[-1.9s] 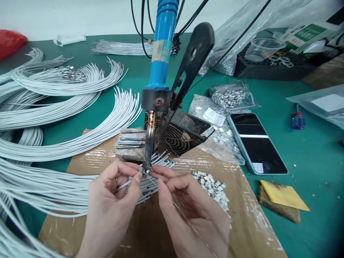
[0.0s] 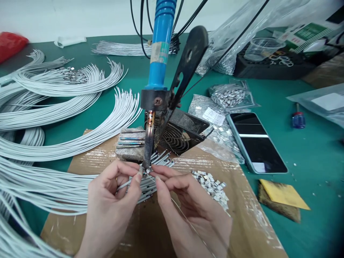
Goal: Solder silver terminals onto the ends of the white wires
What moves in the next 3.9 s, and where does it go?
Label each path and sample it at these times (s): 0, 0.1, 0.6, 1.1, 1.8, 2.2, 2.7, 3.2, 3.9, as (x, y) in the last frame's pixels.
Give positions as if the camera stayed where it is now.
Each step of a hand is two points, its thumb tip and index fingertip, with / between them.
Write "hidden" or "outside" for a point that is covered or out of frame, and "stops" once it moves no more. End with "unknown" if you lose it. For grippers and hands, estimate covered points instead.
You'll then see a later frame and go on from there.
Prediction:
small bunch of white wires with terminals: (125, 185) (125, 185) (125, 185) (125, 185) (126, 185) (125, 185) (126, 185) (125, 185) (128, 221)
thin solder wire: (181, 212) (181, 213) (181, 213) (180, 212) (178, 214) (177, 213) (175, 214) (174, 215) (193, 238)
left hand: (141, 173)/(139, 178) (142, 174)/(141, 179) (142, 174)/(140, 179) (142, 174)/(142, 179) (143, 176)/(142, 180) (141, 176)/(142, 181) (139, 174)/(140, 181) (140, 175)/(140, 182) (151, 211)/(144, 214)
right hand: (158, 180)/(159, 194) (158, 180)/(160, 194) (157, 180)/(159, 194) (157, 180)/(159, 193) (157, 181)/(158, 191) (158, 179)/(156, 189) (159, 180)/(154, 188) (159, 181)/(156, 192) (159, 194)/(160, 212)

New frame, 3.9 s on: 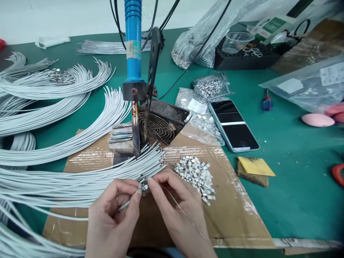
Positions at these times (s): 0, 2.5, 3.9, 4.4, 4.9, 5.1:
small bunch of white wires with terminals: (125, 204) (112, 197) (124, 193) (114, 235) (94, 227) (96, 228)
thin solder wire: (180, 209) (237, 221) (182, 194) (190, 206) (199, 219) (203, 225)
thin yellow sponge: (256, 167) (213, 177) (145, 177) (205, 180) (287, 184) (287, 184)
left hand: (145, 193)/(139, 197) (117, 195)/(121, 185) (136, 182)/(144, 173) (132, 214)/(140, 211) (113, 201)/(115, 197) (110, 204)/(114, 196)
right hand: (151, 178)/(152, 193) (221, 177)/(233, 169) (146, 174)/(149, 172) unknown

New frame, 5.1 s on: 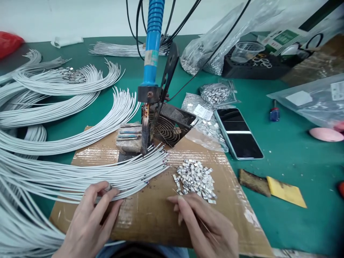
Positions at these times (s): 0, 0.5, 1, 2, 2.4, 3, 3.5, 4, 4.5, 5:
small bunch of white wires with terminals: (99, 219) (123, 209) (129, 208) (113, 210) (130, 213) (130, 224) (120, 221) (121, 223) (121, 225) (121, 231)
thin solder wire: (203, 224) (198, 223) (207, 224) (215, 230) (202, 228) (194, 229) (174, 225) (173, 228) (173, 229) (173, 223)
left hand: (114, 198)/(117, 191) (119, 211)/(123, 204) (124, 208)/(131, 210) (127, 197)/(132, 200) (122, 212)/(127, 223) (141, 219)/(144, 227) (137, 207)/(131, 226) (139, 211)/(132, 228) (138, 214)/(130, 232) (141, 224)/(132, 244)
right hand: (180, 199)/(170, 202) (176, 200)/(168, 202) (182, 199)/(173, 201) (187, 197)/(178, 204) (171, 204)/(166, 206) (164, 203)/(165, 217) (140, 205)/(134, 208) (139, 210)/(134, 213) (139, 213)/(134, 218) (139, 226)/(139, 232)

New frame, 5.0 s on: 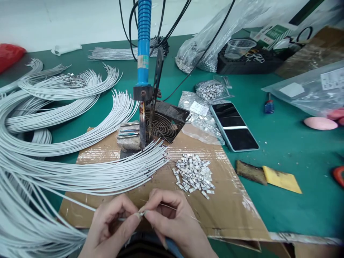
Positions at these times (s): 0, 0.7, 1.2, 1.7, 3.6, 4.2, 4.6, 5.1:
small bunch of white wires with terminals: (125, 219) (128, 214) (122, 208) (126, 211) (124, 203) (121, 199) stops
thin solder wire: (172, 209) (179, 213) (169, 216) (169, 218) (167, 220) (178, 202) (173, 208) (176, 204)
left hand: (143, 210)/(135, 230) (139, 200)/(139, 220) (144, 190)/(136, 199) (150, 198)/(138, 205) (142, 188)/(136, 200) (142, 185)/(131, 194) (142, 184)/(132, 194) (141, 185)/(133, 197)
right hand: (141, 212)/(142, 220) (144, 202)/(143, 214) (145, 196)/(138, 199) (154, 191)/(155, 209) (144, 197)/(138, 200) (149, 185)/(147, 189) (142, 192)/(139, 191) (147, 196)/(140, 195)

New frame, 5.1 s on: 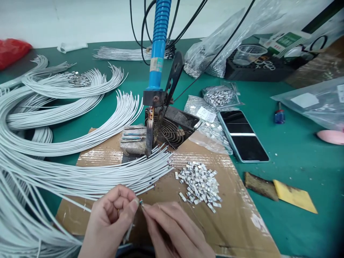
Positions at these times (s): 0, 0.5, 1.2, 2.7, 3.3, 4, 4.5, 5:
small bunch of white wires with terminals: (123, 212) (124, 212) (130, 215) (130, 198) (130, 182) (130, 172) (129, 175) (128, 177)
thin solder wire: (183, 219) (188, 215) (187, 224) (178, 192) (178, 201) (178, 193) (178, 209) (177, 213)
left hand: (145, 196)/(135, 207) (149, 199)/(137, 207) (150, 208)/(139, 212) (149, 192)/(140, 196) (146, 176)/(141, 180) (146, 164)/(141, 167) (145, 167)/(139, 171) (142, 166)/(139, 174)
right hand: (151, 207)/(145, 207) (160, 194)/(155, 195) (150, 199)/(146, 195) (179, 186)/(161, 172) (164, 179)/(165, 194) (163, 171)/(164, 183) (159, 179)/(160, 193) (157, 179)/(158, 194)

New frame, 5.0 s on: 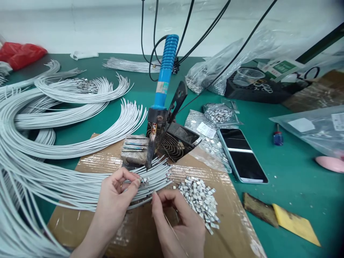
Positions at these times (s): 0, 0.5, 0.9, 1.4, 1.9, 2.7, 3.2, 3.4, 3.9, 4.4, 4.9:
small bunch of white wires with terminals: (126, 187) (126, 186) (127, 185) (127, 185) (128, 188) (130, 180) stops
thin solder wire: (174, 231) (173, 231) (170, 229) (170, 227) (186, 226) (175, 209) (175, 206) (175, 206) (176, 207) (174, 204) (173, 205)
left hand: (141, 177)/(137, 186) (143, 179)/(136, 185) (144, 178)/(137, 184) (143, 177)/(137, 184) (144, 180)/(138, 186) (146, 173)/(141, 178) (147, 171)/(142, 174) (147, 170)/(143, 174) (147, 171)/(142, 174) (147, 170)/(142, 174) (144, 170)/(141, 174)
right hand: (155, 192)/(156, 208) (156, 193)/(156, 209) (155, 192)/(154, 208) (155, 192)/(154, 207) (166, 190)/(166, 204) (159, 183)/(160, 194) (160, 181)/(162, 193) (159, 180)/(161, 193) stops

